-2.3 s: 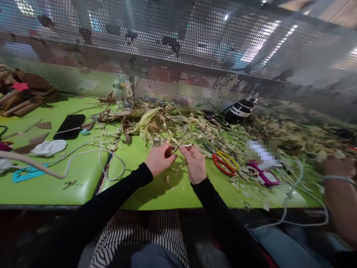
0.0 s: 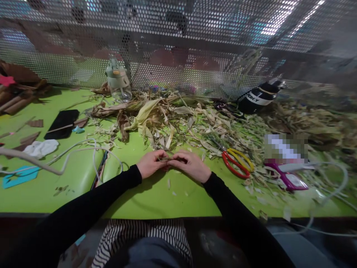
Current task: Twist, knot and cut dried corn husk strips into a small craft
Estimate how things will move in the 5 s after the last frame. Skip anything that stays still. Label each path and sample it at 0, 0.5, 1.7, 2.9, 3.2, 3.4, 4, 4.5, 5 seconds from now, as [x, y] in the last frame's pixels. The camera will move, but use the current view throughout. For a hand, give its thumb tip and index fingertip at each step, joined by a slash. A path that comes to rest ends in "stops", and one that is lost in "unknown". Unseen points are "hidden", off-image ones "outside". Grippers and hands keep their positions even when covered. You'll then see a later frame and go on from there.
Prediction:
left hand: [174, 161]/[167, 162] [174, 162]/[167, 163] [173, 158]/[167, 158] [170, 160]/[176, 157] [170, 159]/[173, 158] [169, 159]/[172, 158] [166, 153]/[164, 156] [172, 151]/[172, 158] [170, 150]/[169, 159]
right hand: [170, 162]/[169, 162] [169, 158]/[167, 156] [173, 159]/[174, 163] [173, 160]/[167, 158] [176, 158]/[172, 157] [174, 159]/[169, 157] [179, 159]/[181, 166] stops

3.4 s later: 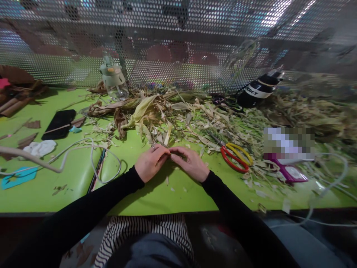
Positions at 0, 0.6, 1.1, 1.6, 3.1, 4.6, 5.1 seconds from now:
left hand: [167, 155]/[170, 154] [164, 150]/[162, 152] [169, 147]/[170, 154] [168, 146]/[167, 156] [175, 158]/[168, 150] [167, 151]/[166, 155] [167, 153]/[165, 158]
right hand: [172, 155]/[168, 154] [177, 155]/[179, 162] [178, 156]/[178, 164] [177, 156]/[177, 164] [173, 155]/[174, 157] [176, 154]/[176, 157] [178, 162]/[177, 166]

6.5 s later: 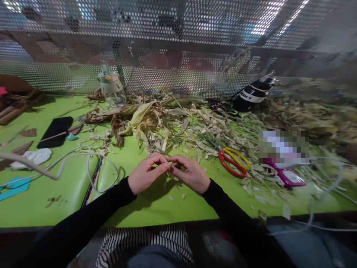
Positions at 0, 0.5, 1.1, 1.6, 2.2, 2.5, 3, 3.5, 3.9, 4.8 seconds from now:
red and yellow scissors: [225, 155] [225, 155] [225, 155] [225, 155] [225, 155] [225, 155] [225, 155] [225, 155] [225, 155] [220, 170]
small twisted corn husk craft: [170, 165] [170, 162] [169, 166] [169, 163] [164, 153] [163, 156] [165, 158] [166, 161] [162, 160] [160, 155]
left hand: [168, 163]/[167, 169] [168, 158]/[167, 160] [171, 165]/[172, 162] [171, 169]/[171, 161] [165, 157]/[158, 149] [165, 160]/[158, 145] [168, 164]/[164, 155] [169, 164]/[165, 158] [169, 165]/[163, 159] [162, 153]/[158, 151]
right hand: [168, 167]/[165, 163] [175, 164]/[170, 164] [175, 167]/[172, 168] [176, 160]/[175, 159] [178, 158]/[176, 164] [172, 160]/[173, 163] [170, 162]/[172, 165] [170, 170]/[173, 174] [221, 158]/[219, 155] [212, 182]/[211, 169]

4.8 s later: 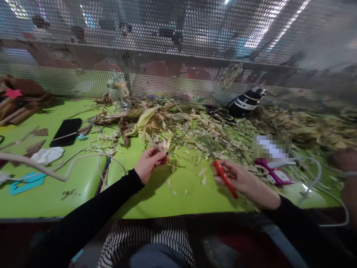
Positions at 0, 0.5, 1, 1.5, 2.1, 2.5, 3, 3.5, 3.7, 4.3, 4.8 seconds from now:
red and yellow scissors: [219, 168] [196, 181] [194, 177] [192, 176] [191, 173] [192, 174] [192, 176] [192, 174] [192, 174] [194, 177] [196, 176]
left hand: [167, 152]/[163, 151] [165, 149]/[162, 147] [166, 150]/[164, 148] [166, 151]/[164, 149] [170, 155]/[166, 154] [171, 155]/[166, 155] stops
right hand: [212, 178]/[211, 168] [191, 188]/[193, 188] [189, 186]/[193, 181] [189, 184]/[191, 171] [187, 180]/[191, 167] [187, 182]/[194, 174] [189, 180]/[198, 180] [188, 180]/[194, 173] [187, 180]/[195, 175] stops

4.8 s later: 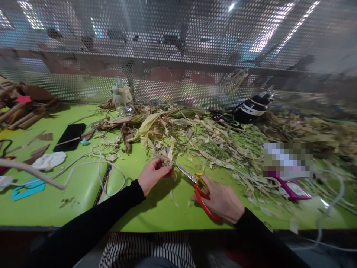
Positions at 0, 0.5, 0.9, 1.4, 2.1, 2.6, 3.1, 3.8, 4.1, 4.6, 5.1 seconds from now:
red and yellow scissors: [199, 186] [197, 187] [198, 190] [198, 200] [194, 190] [193, 204] [199, 196] [195, 195] [193, 197] [194, 199] [198, 202]
small twisted corn husk craft: [168, 163] [168, 165] [167, 162] [162, 157] [161, 163] [163, 166] [170, 168] [167, 164] [169, 167] [171, 170] [173, 171]
left hand: [174, 166]/[170, 162] [173, 167]/[169, 162] [172, 164]/[169, 160] [164, 158]/[162, 154] [159, 161]/[165, 158] [162, 162]/[168, 160] [167, 167]/[177, 162] [172, 165]/[167, 160] [173, 167]/[170, 163] [176, 172]/[173, 163] [174, 169]/[171, 164]
right hand: [192, 191]/[200, 187] [192, 190]/[200, 190] [192, 194]/[200, 194] [206, 201]/[190, 209] [202, 186]/[182, 200] [205, 211]/[182, 216] [207, 207]/[188, 204] [200, 204]/[188, 202] [198, 204]/[188, 205] [202, 207]/[189, 209] [211, 216]/[192, 211]

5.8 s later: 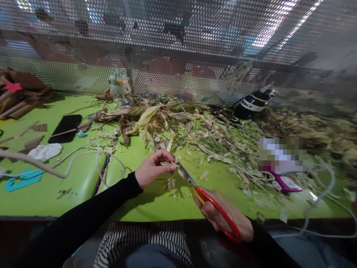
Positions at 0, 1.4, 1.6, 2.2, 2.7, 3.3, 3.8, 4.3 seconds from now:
red and yellow scissors: [199, 193] [200, 187] [200, 188] [203, 177] [209, 164] stops
small twisted corn husk craft: [173, 167] [172, 173] [172, 173] [173, 169] [173, 164] [170, 156] [173, 157] [175, 156]
left hand: [177, 168]/[171, 161] [179, 172]/[174, 169] [177, 172]/[174, 170] [175, 164]/[173, 162] [175, 164]/[172, 155] [161, 148]/[163, 147] [169, 155]/[166, 155] [174, 157]/[170, 161]
right hand: [204, 203]/[201, 207] [191, 203]/[201, 186] [192, 205]/[202, 186] [197, 184]/[205, 182] [178, 167]/[177, 162] [176, 155]/[173, 156] [177, 159]/[178, 155] [176, 158]/[178, 149]

